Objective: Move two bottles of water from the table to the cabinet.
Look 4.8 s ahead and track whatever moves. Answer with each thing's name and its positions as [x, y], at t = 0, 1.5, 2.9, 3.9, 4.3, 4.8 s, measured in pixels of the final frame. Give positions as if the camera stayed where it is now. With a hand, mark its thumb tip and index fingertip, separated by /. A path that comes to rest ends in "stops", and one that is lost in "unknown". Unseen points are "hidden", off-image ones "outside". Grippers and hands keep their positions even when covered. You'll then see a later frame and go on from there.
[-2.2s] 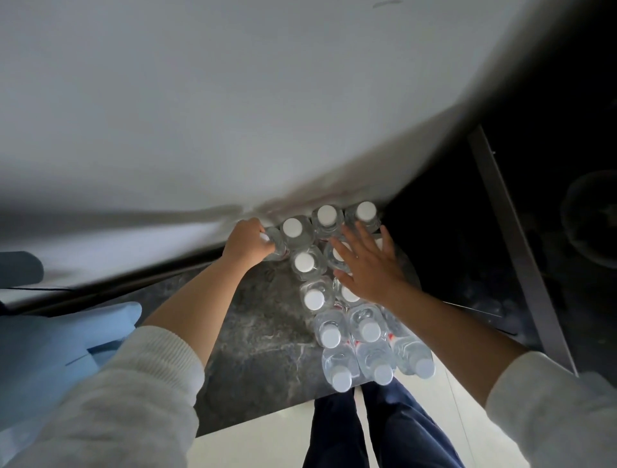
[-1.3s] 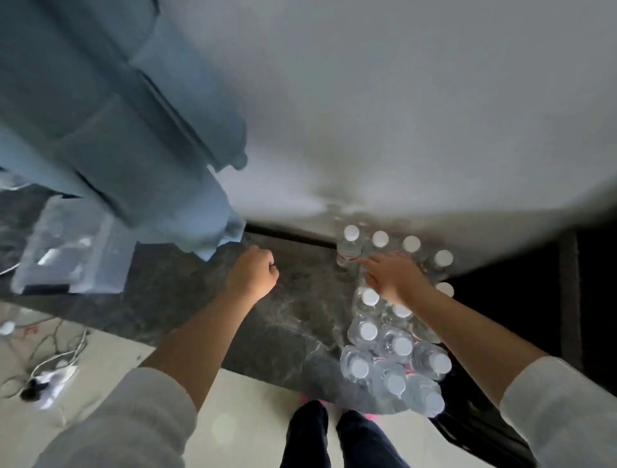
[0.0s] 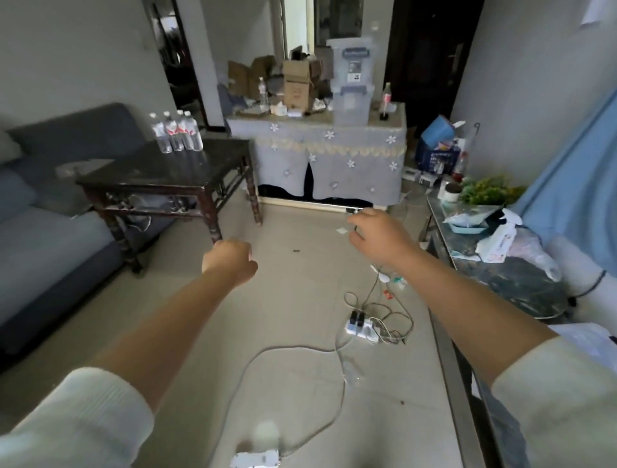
clear water bottle with red label: [161, 134] [161, 134] [161, 134] [152, 133] [157, 139] [188, 158]
clear water bottle with red label: [193, 132] [193, 132] [193, 132] [187, 136] [177, 147] [180, 180]
left hand: [249, 263]/[247, 255] [104, 139]/[102, 141] [132, 109]/[134, 108] [151, 119]/[146, 113] [153, 118]/[156, 121] [182, 139]/[179, 134]
right hand: [353, 230]/[354, 224] [172, 119]/[174, 117] [168, 104]/[173, 104] [175, 119]/[180, 118] [163, 122]/[171, 122] [166, 150]/[174, 150]

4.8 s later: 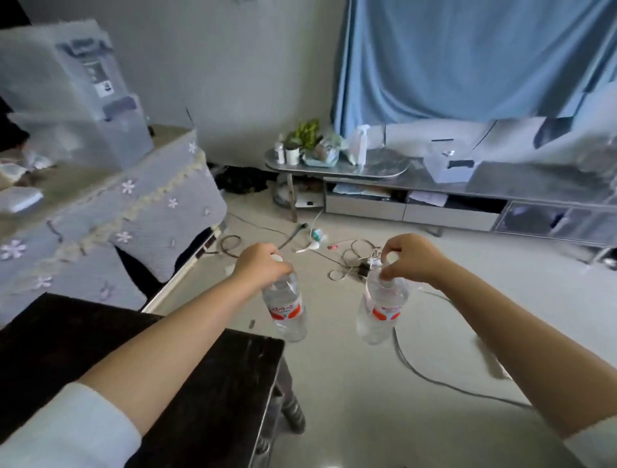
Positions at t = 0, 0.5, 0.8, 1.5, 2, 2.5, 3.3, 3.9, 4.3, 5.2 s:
clear water bottle with red label: [284, 303] [401, 219] [427, 179] [520, 130] [570, 116] [613, 100] outside outside outside [616, 146]
clear water bottle with red label: [381, 303] [510, 239] [524, 211] [597, 160] outside outside outside [616, 166] [614, 169] [609, 166]
left hand: [289, 268]/[281, 269] [409, 192]/[405, 191] [435, 156]/[435, 152] [530, 113]/[528, 109] [577, 98]/[575, 95] outside outside outside outside [591, 145]/[589, 150]
right hand: [378, 273]/[375, 261] [519, 209]/[520, 205] [534, 180]/[535, 174] [612, 131]/[609, 130] outside outside outside outside outside outside

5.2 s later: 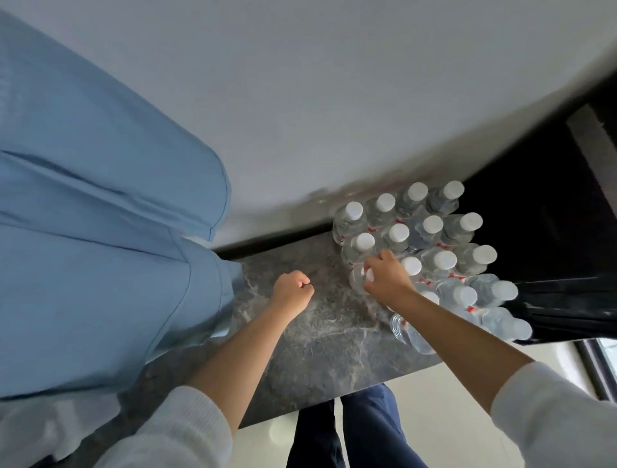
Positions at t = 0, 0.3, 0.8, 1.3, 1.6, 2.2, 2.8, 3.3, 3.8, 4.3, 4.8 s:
left hand: [304, 285]/[307, 285] [280, 311]/[276, 311] outside unknown
right hand: [366, 277]/[367, 270] [368, 277]/[368, 263] [215, 405]/[209, 389] outside unknown

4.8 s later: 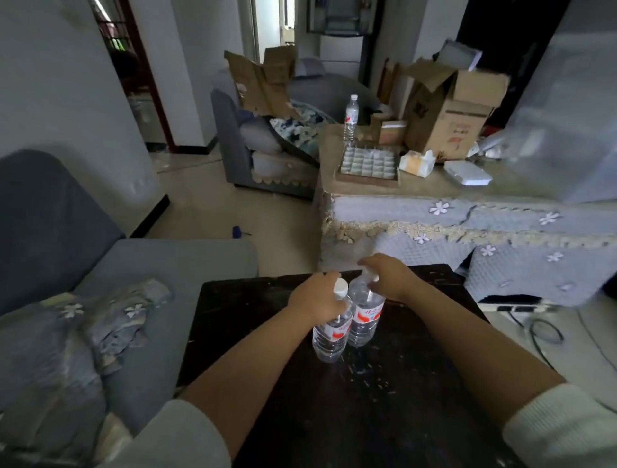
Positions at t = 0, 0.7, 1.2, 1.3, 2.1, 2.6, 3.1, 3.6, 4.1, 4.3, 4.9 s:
clear water bottle with red label: [333, 325] [353, 349] outside outside hidden hidden hidden hidden hidden hidden hidden
clear water bottle with red label: [364, 311] [450, 402] outside outside hidden hidden hidden hidden hidden hidden hidden
left hand: [348, 302]/[337, 283] [383, 336]/[375, 327] outside outside unknown
right hand: [368, 284]/[356, 258] [469, 384]/[470, 362] outside unknown

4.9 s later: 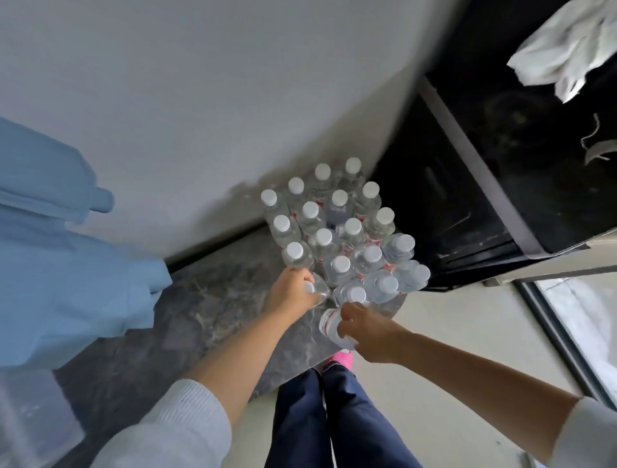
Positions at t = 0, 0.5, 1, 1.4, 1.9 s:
clear water bottle with red label: [336, 327] [332, 321] [318, 312] stops
left hand: [318, 291]/[309, 281] [309, 286]/[308, 273] [281, 292]/[289, 279] [278, 295]/[285, 284] [279, 309]/[283, 300]
right hand: [358, 331]/[339, 326] [351, 331]/[332, 327] [329, 319]/[322, 310] [324, 313]/[320, 302] [323, 315]/[318, 303]

